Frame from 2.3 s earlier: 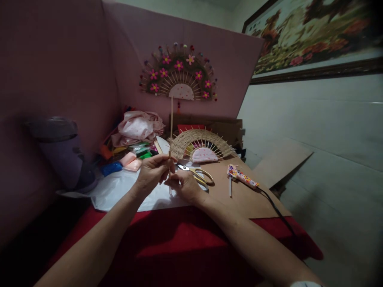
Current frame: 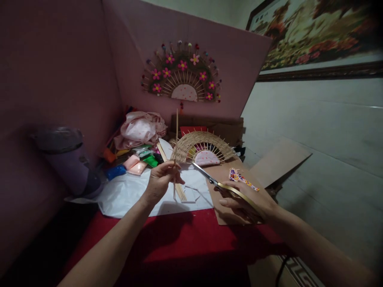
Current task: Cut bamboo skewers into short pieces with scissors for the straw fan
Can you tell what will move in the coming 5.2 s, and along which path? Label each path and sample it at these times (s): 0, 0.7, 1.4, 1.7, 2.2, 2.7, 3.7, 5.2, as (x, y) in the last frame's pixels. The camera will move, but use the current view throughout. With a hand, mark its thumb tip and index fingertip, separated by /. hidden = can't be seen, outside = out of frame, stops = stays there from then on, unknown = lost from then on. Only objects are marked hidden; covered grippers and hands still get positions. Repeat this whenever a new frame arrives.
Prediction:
gold-handled scissors: (223, 187) (219, 189) (214, 185) (214, 190) (203, 185) (200, 179) (203, 184) (208, 187)
bamboo skewer: (176, 155) (178, 154) (176, 153) (174, 154) (174, 156) (175, 156) (170, 157) (185, 172)
left hand: (180, 168)/(180, 169) (180, 167)/(181, 170) (180, 166)/(179, 168) (178, 166)/(178, 168) (178, 167)/(178, 168) (179, 167)/(179, 169) (175, 164)/(174, 166) (187, 175)/(186, 183)
right hand: (220, 203)/(220, 197) (211, 193)/(213, 185) (204, 192)/(208, 185) (208, 198)/(208, 192) (208, 188)/(207, 187) (196, 189)/(197, 191) (215, 193)/(211, 188) (201, 199)/(202, 189)

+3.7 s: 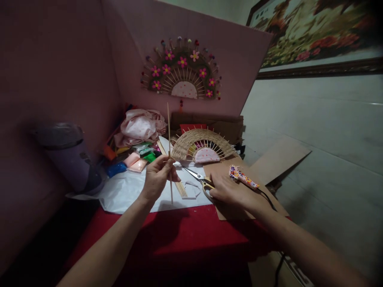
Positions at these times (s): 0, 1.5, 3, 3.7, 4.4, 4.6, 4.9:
gold-handled scissors: (203, 181) (208, 183) (206, 183) (205, 184) (208, 188) stops
bamboo skewer: (170, 154) (185, 169) (185, 170) (183, 167) (181, 170) (183, 171) (182, 175)
short bamboo measuring piece: (171, 184) hidden hidden hidden (165, 193) (166, 196) (163, 202)
left hand: (175, 160)/(174, 162) (187, 172)/(186, 179) (187, 172)/(187, 180) (186, 168)/(182, 176) (183, 168)/(180, 176) (185, 172)/(180, 178) (185, 174)/(181, 179)
right hand: (215, 190)/(212, 185) (202, 195)/(202, 185) (198, 192)/(197, 189) (197, 191)/(194, 187) (198, 199)/(201, 196) (198, 198)/(200, 192) (196, 199)/(200, 191)

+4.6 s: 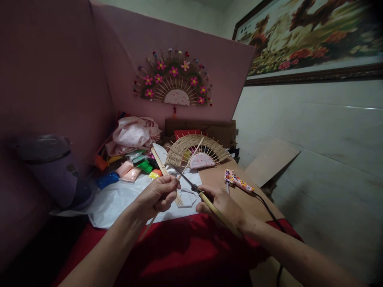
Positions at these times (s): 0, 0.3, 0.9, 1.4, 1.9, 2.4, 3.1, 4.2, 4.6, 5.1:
gold-handled scissors: (202, 195) (201, 195) (202, 193) (195, 192) (198, 199) stops
bamboo skewer: (178, 179) (176, 184) (164, 179) (172, 175) (173, 184) (174, 185) (157, 196) (163, 188) (165, 187) (156, 172)
short bamboo measuring piece: (160, 206) (157, 213) (152, 208) (150, 202) (148, 196) (146, 199) (158, 198) (163, 187) (166, 187) (156, 169)
pointed bamboo piece: hidden hidden hidden hidden hidden hidden (191, 185) outside (170, 286) (198, 170)
left hand: (179, 180)/(175, 187) (179, 182)/(175, 188) (172, 172)/(169, 178) (176, 173)/(173, 182) (181, 186)/(179, 191) (180, 186)/(176, 193) (170, 168)/(169, 176) (168, 169)/(164, 171) (172, 174)/(169, 176) (161, 168)/(161, 168)
right hand: (193, 208)/(195, 200) (192, 208)/(195, 199) (195, 202)/(195, 197) (200, 197)/(200, 193) (190, 179)/(187, 175) (187, 180)/(189, 183) (190, 179)/(191, 185) (173, 285)/outside outside (202, 173)/(195, 171)

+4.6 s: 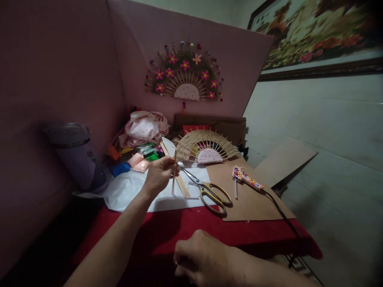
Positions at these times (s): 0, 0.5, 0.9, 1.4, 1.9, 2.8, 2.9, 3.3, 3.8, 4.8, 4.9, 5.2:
bamboo skewer: (174, 175) (166, 160) (165, 166) (131, 191) (124, 190) (130, 195) stops
short bamboo measuring piece: (174, 176) (166, 159) (164, 166) (142, 180) (136, 175) (159, 163) (164, 170) (164, 169) (165, 170) (169, 161) (169, 161) (162, 158)
pointed bamboo piece: (178, 265) (206, 162) (209, 163) (207, 165) (207, 166) (216, 170) stops
bamboo skewer: hidden hidden hidden hidden hidden hidden hidden (175, 170) (174, 166) (181, 167) (182, 168) (184, 164)
left hand: (180, 164)/(177, 167) (170, 158)/(170, 159) (170, 162)/(168, 164) (148, 172)/(150, 173) (140, 172)/(142, 173) (161, 160)/(159, 162) (167, 163)/(167, 165) (168, 165)/(167, 167) (170, 162)/(166, 164) (174, 163)/(176, 156) (175, 164)/(177, 158) (171, 157)/(172, 157)
right hand: (183, 271)/(178, 272) (210, 166)/(203, 164) (210, 163)/(205, 160) (207, 167)/(204, 166) (206, 168)/(203, 167) (196, 178)/(193, 179) (189, 179)/(187, 181) (182, 179)/(185, 181) (185, 177)/(184, 181) (193, 176)/(187, 175) (194, 176)/(189, 175) (197, 165)/(189, 163)

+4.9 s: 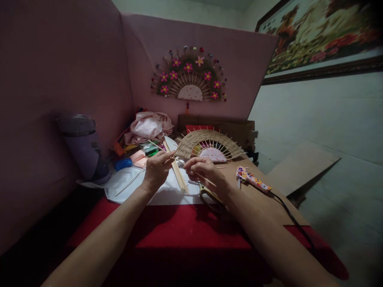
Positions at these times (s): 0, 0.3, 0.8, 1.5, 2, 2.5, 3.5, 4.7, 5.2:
gold-handled scissors: (205, 190) (205, 190) (205, 190) (205, 190) (205, 190) (205, 190) (205, 190) (225, 177) (216, 183)
short bamboo measuring piece: (168, 155) (159, 150) (168, 151) (177, 172) (178, 174) (177, 175) (177, 168) (175, 173) (177, 172)
bamboo skewer: (179, 160) (181, 157) (175, 159) (178, 138) (179, 144) (178, 141) (177, 142) (176, 144) (182, 145)
left hand: (174, 158)/(177, 152) (168, 149)/(170, 150) (176, 152)/(174, 157) (183, 166)/(182, 171) (185, 171)/(183, 172) (183, 163)/(182, 165) (183, 149)/(181, 157) (182, 149)/(179, 156) (187, 153)/(184, 159)
right hand: (191, 169)/(186, 168) (195, 158)/(187, 156) (177, 178)/(176, 180) (180, 180)/(177, 184) (180, 182)/(176, 184) (179, 182)/(176, 186) (179, 183)/(177, 186) (220, 184)/(218, 181) (212, 192)/(211, 182)

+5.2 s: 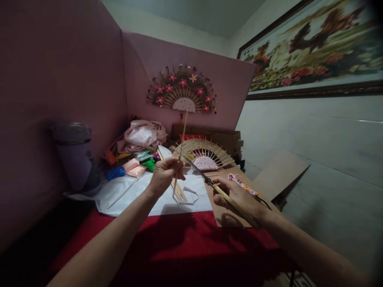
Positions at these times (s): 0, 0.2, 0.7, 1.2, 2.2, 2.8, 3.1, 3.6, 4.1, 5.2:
gold-handled scissors: (217, 189) (216, 187) (212, 189) (208, 189) (208, 191) (207, 192) (206, 191) (206, 191) (202, 193) (202, 194)
short bamboo measuring piece: (176, 180) (175, 187) hidden hidden hidden (164, 198) (165, 197) (165, 197) hidden (153, 196)
bamboo skewer: (180, 155) (181, 159) (189, 169) (186, 170) (185, 170) (184, 173) (184, 173) (182, 173) (179, 169) (181, 180)
left hand: (185, 162)/(182, 168) (186, 165)/(183, 172) (190, 171)/(185, 182) (188, 171)/(184, 182) (185, 171)/(182, 182) (182, 175)/(176, 185) (181, 176)/(177, 185) (179, 173)/(177, 182) (182, 167)/(179, 176) (185, 179)/(178, 188)
right hand: (210, 198)/(207, 189) (209, 199)/(205, 185) (205, 203)/(202, 187) (201, 200)/(200, 188) (198, 201)/(204, 199) (200, 204)/(197, 192) (200, 205)/(195, 188) (198, 202)/(196, 190) (208, 197)/(208, 198) (192, 176)/(190, 176)

